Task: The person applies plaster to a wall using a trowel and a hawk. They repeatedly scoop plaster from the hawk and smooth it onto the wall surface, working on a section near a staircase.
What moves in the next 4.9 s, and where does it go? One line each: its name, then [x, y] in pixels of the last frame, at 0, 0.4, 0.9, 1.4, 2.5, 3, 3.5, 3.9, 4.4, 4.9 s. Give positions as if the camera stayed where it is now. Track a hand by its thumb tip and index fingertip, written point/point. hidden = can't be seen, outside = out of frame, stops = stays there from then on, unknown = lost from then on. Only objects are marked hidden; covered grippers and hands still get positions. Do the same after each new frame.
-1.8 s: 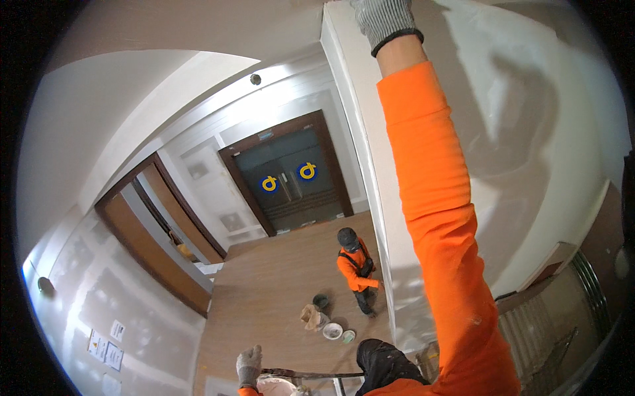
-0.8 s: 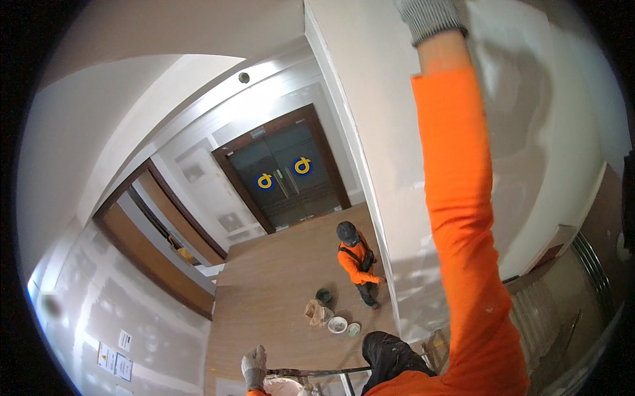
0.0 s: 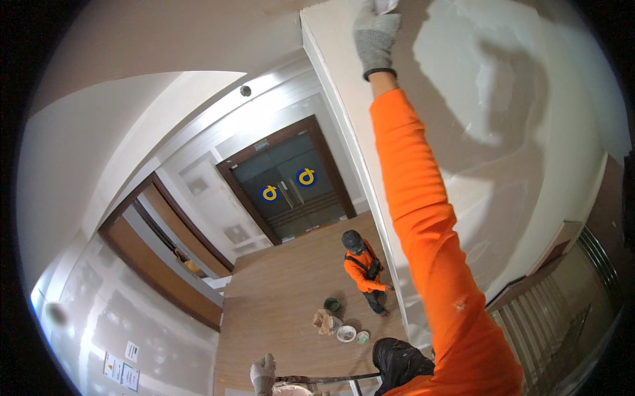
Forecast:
wide red plastic plaster spreader: [388, 4] [277, 28] [411, 10] hidden [368, 18] hidden hidden hidden [457, 20] hidden
right hand: [371, 1]/[385, 8] [266, 39]/[274, 32] outside outside [347, 24]/[345, 19] outside [465, 4]/[471, 12] outside/[453, 2] [422, 8]/[420, 8] outside

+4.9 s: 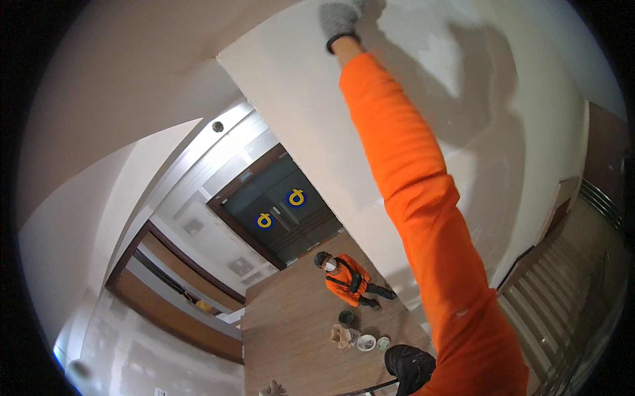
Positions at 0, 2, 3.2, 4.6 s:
right hand: outside [386, 9]/outside outside [372, 12]/outside

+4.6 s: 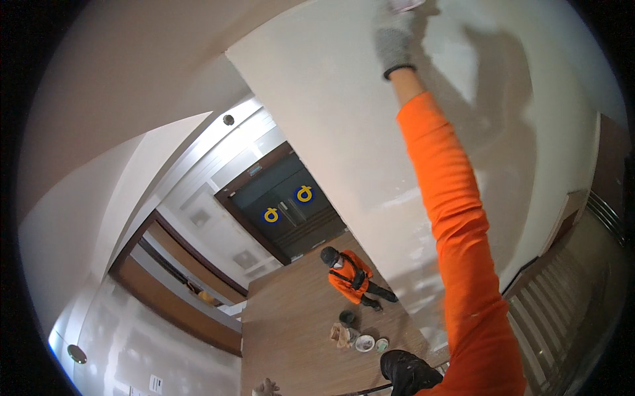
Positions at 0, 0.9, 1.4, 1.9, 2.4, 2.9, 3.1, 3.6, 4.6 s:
wide red plastic plaster spreader: [405, 4] [232, 53] [197, 78] [168, 105] [321, 41] [259, 40] [251, 38] hidden hidden
right hand: [386, 12]/outside [238, 67]/[248, 45] [279, 22]/[290, 24] [181, 131]/[195, 97] [341, 10]/[325, 14] [248, 45]/[254, 50] [236, 46]/[240, 50] [307, 14]/[314, 17] [179, 68]/[190, 62]

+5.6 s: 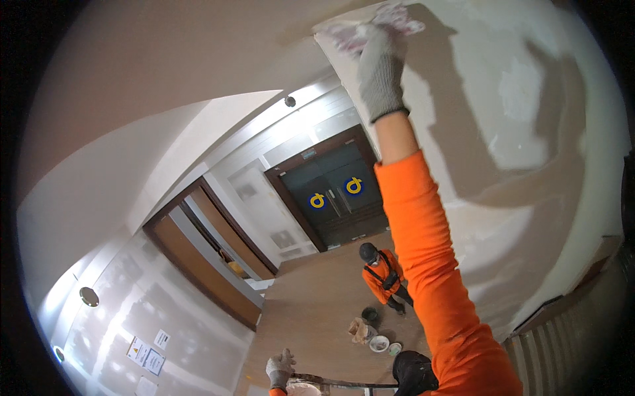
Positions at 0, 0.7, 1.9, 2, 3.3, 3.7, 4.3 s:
wide red plastic plaster spreader: [367, 28] [415, 10] [470, 1] [457, 0] [366, 36] [348, 37] [340, 50]
right hand: [347, 24]/[339, 34] [397, 5]/[398, 14] outside outside [347, 48]/[353, 39] [337, 43]/[343, 42] [372, 59]/[348, 42]

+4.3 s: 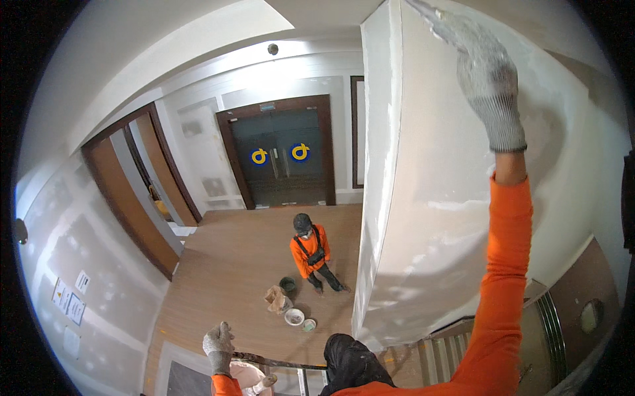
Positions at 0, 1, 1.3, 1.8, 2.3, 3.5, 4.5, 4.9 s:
wide red plastic plaster spreader: [435, 20] [427, 58] [425, 67] hidden hidden [419, 359] [408, 357] [387, 346]
right hand: [459, 48]/[450, 20] [464, 43]/[450, 21] [444, 92]/[431, 73] [459, 59]/[451, 36] [417, 309]/[407, 300] [421, 361]/[424, 359] [407, 355]/[404, 347] [389, 340]/[397, 343]

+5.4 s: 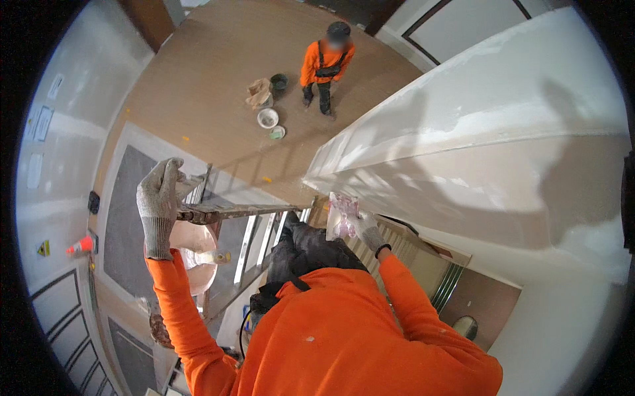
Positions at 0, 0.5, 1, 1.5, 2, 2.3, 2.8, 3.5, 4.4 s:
wide red plastic plaster spreader: [341, 215] [355, 218] [344, 207] [317, 172] [248, 173] [167, 220] [132, 278] [151, 292] [183, 276]
putty knife with plaster-coated yellow handle: [209, 258] [209, 258] [209, 258] [209, 258] [209, 258] [209, 258] [197, 248] [180, 231] [191, 252]
left hand: [172, 164]/[178, 163] [170, 174]/[173, 174] [176, 173]/[175, 172] [177, 164]/[180, 165] [127, 185]/[142, 171] [153, 304]/[143, 265] [148, 317]/[139, 307] [148, 318]/[141, 299] [168, 288]/[169, 274]
right hand: [350, 215]/[351, 218] [366, 217]/[363, 220] [355, 205]/[349, 203] [334, 178]/[328, 178] [287, 183]/[272, 173] [204, 242]/[188, 221] [193, 276]/[182, 250] [201, 232]/[201, 232] [216, 245]/[191, 244]

